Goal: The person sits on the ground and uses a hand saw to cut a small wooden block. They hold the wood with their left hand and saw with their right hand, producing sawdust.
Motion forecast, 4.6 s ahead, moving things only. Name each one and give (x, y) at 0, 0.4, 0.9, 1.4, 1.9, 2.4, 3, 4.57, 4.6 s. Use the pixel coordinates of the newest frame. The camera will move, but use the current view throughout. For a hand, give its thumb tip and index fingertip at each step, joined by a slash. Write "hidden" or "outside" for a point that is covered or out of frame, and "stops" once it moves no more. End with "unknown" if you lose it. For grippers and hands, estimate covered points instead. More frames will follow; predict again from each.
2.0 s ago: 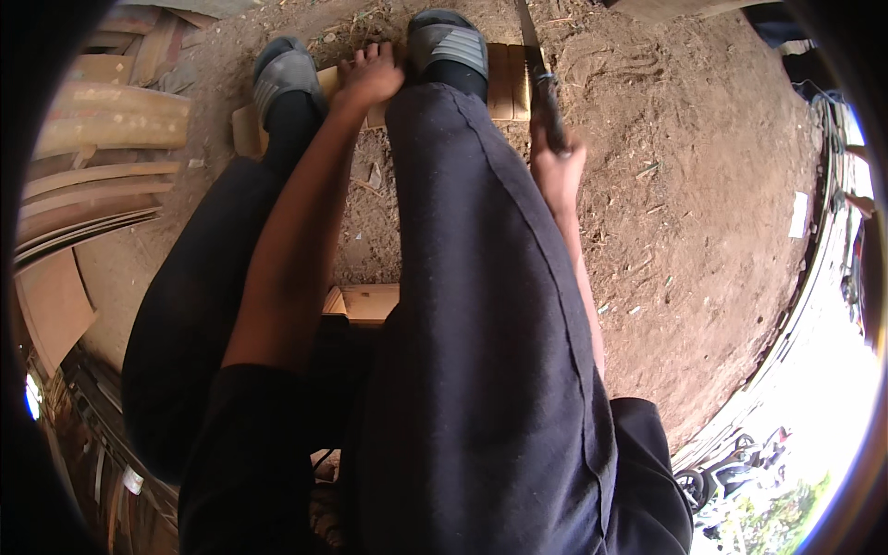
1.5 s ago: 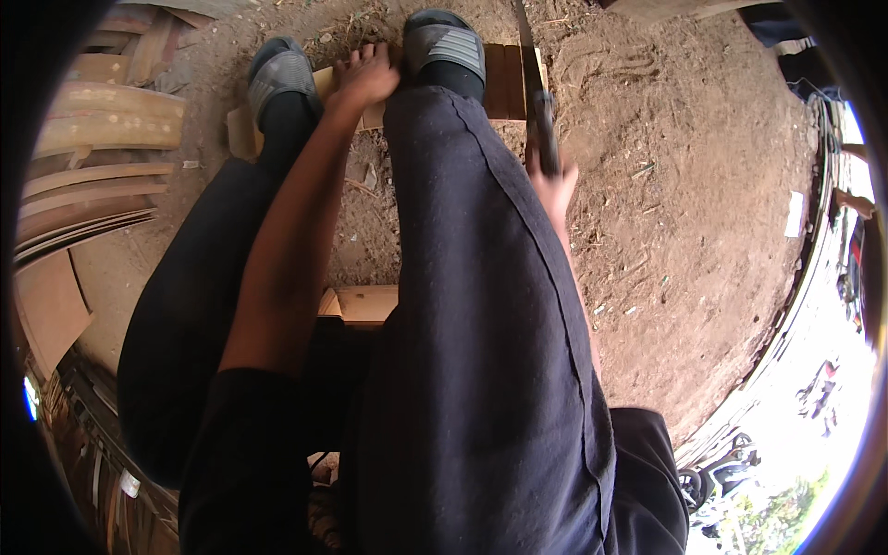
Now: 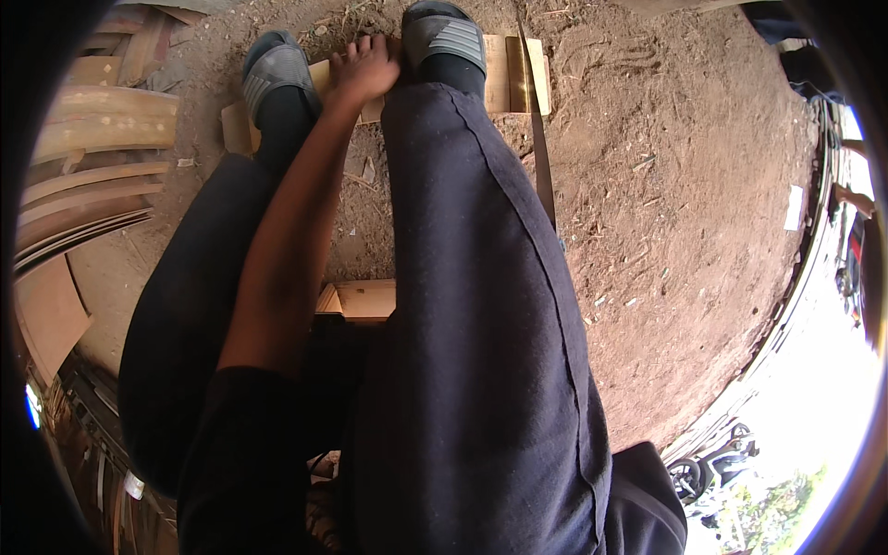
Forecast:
hand saw with dark handle: (542, 164) (542, 85) (537, 80) (535, 78) (542, 119) (543, 165) (542, 157) (545, 138) (546, 156)
right hand: (545, 271)/(542, 265) (544, 170)/(539, 178) (546, 167)/(541, 186) (538, 160)/(533, 174) (542, 207)/(537, 208) (544, 264)/(539, 265) (543, 262)/(538, 262) (546, 233)/(540, 232) (545, 241)/(539, 240)

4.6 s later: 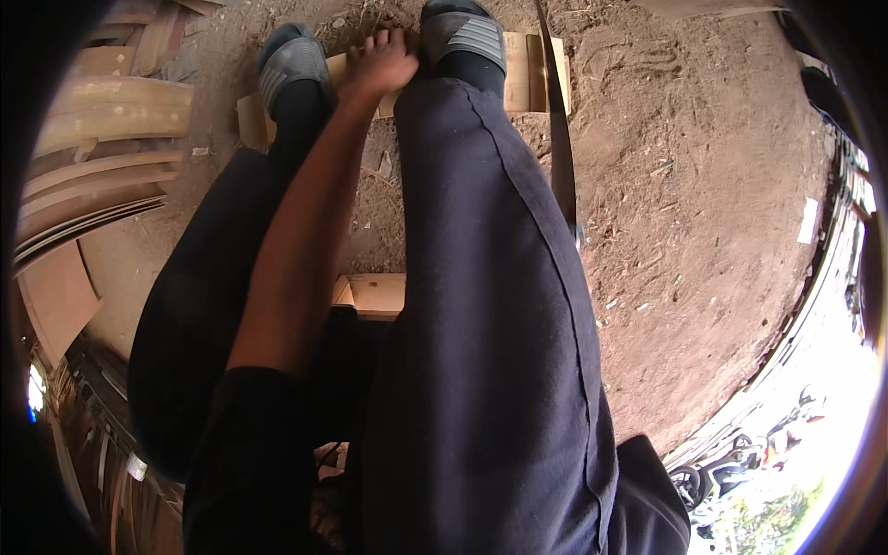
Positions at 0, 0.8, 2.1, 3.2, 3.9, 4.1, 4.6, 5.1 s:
hand saw with dark handle: (562, 155) (556, 89) (561, 70) (558, 91) (560, 66) (559, 164) (556, 164) (558, 113)
right hand: (559, 241)/(553, 240) (563, 174)/(555, 186) (568, 151)/(560, 163) (562, 187)/(557, 199) (559, 167)/(555, 182) (558, 259)/(556, 259) (557, 255)/(555, 250) (554, 206)/(550, 213)

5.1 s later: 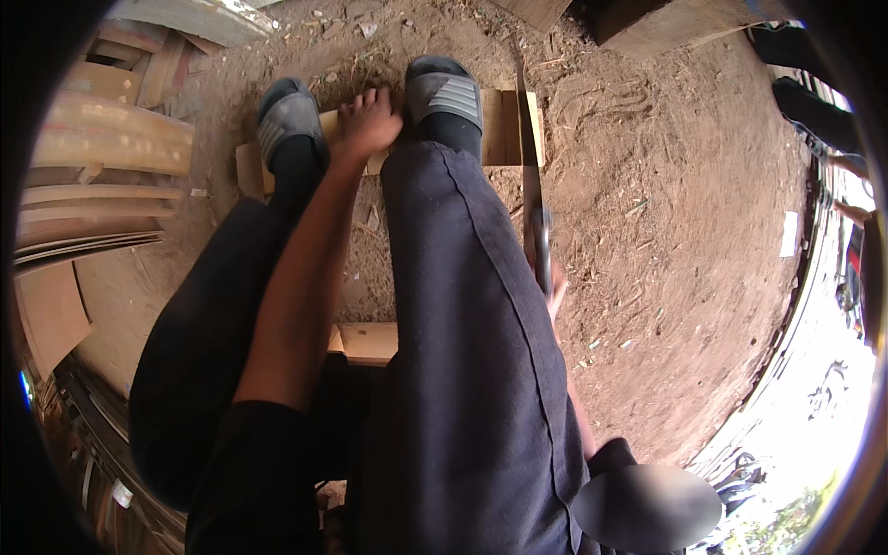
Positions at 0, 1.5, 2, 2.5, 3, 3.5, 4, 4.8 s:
hand saw with dark handle: (530, 166) (529, 134) (530, 169) (533, 208) (539, 227) (534, 210) (529, 170) (534, 208)
right hand: (529, 255)/(525, 262) (534, 227)/(529, 239) (535, 264)/(531, 268) (536, 304)/(533, 306) (546, 321)/(543, 316) (541, 304)/(536, 302) (531, 263)/(529, 267) (537, 303)/(534, 299)

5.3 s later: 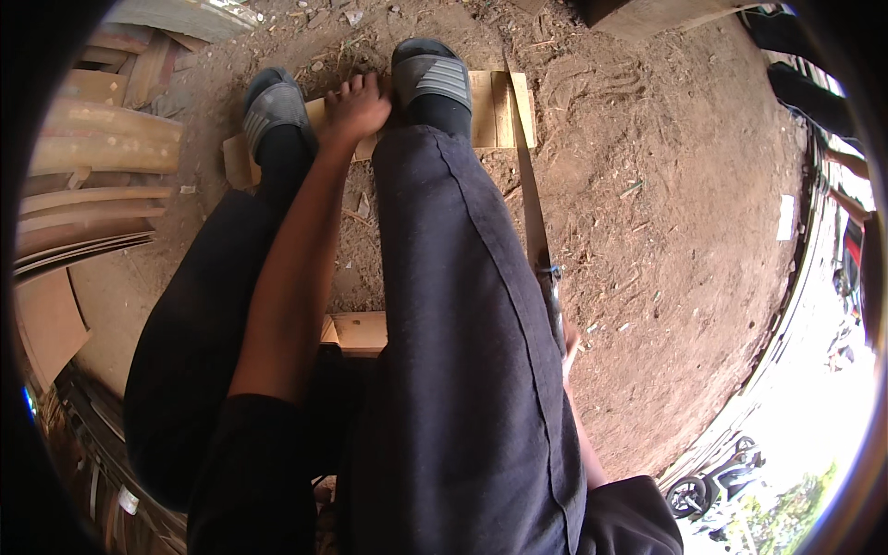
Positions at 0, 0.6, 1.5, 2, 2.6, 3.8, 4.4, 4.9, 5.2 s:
hand saw with dark handle: (531, 205) (528, 189) (528, 114) (535, 113) (532, 111) (534, 147) (543, 192) (537, 153) (541, 139)
left hand: (382, 96)/(369, 79) (380, 98)/(367, 80) (384, 98)/(370, 76) (389, 75)/(377, 82) stops
right hand: (541, 303)/(535, 301) (549, 290)/(543, 286) (538, 199)/(532, 214) (539, 198)/(535, 209) (541, 203)/(535, 218) (546, 251)/(541, 254) (549, 296)/(543, 292) (543, 253)/(538, 255) (550, 243)/(544, 245)

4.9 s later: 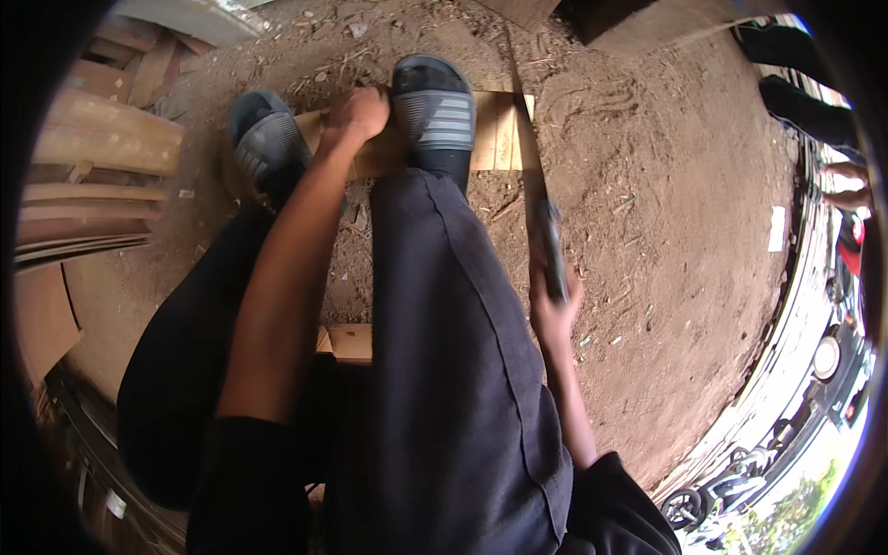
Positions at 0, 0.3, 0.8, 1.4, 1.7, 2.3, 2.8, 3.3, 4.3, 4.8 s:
hand saw with dark handle: (530, 164) (534, 150) (533, 184) (509, 211) (543, 220) (538, 199) (531, 178) (524, 125) (538, 96) (531, 135)
right hand: (536, 262)/(531, 264) (544, 252)/(537, 254) (539, 284)/(535, 281) (520, 324)/(519, 322) (551, 337)/(548, 341) (545, 301)/(540, 294) (540, 273)/(537, 269) (536, 214)/(532, 226) (542, 180)/(537, 196) (545, 230)/(536, 243)

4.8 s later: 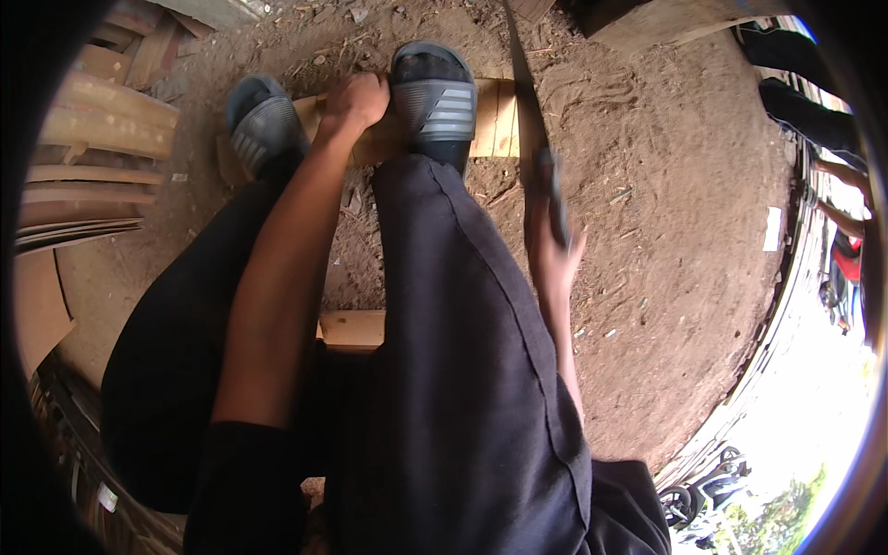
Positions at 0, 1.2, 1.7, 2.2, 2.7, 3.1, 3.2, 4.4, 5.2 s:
hand saw with dark handle: (530, 122) (550, 121) (539, 87) (548, 132) (538, 172) (538, 214) (531, 210) (548, 101) (539, 184)
left hand: (381, 74)/(370, 88) (390, 87)/(380, 94) (386, 87)/(377, 94) (380, 85)/(368, 90) (375, 88)/(362, 90) (372, 87)/(361, 91) (378, 85)/(367, 89) (393, 86)/(380, 97) (362, 84)/(348, 92)
right hand: (542, 216)/(533, 229) (560, 222)/(552, 232) (549, 183)/(542, 203) (551, 223)/(548, 222) (558, 267)/(551, 270) (554, 325)/(559, 298) (562, 323)/(570, 294) (559, 192)/(549, 207) (548, 297)/(541, 303)

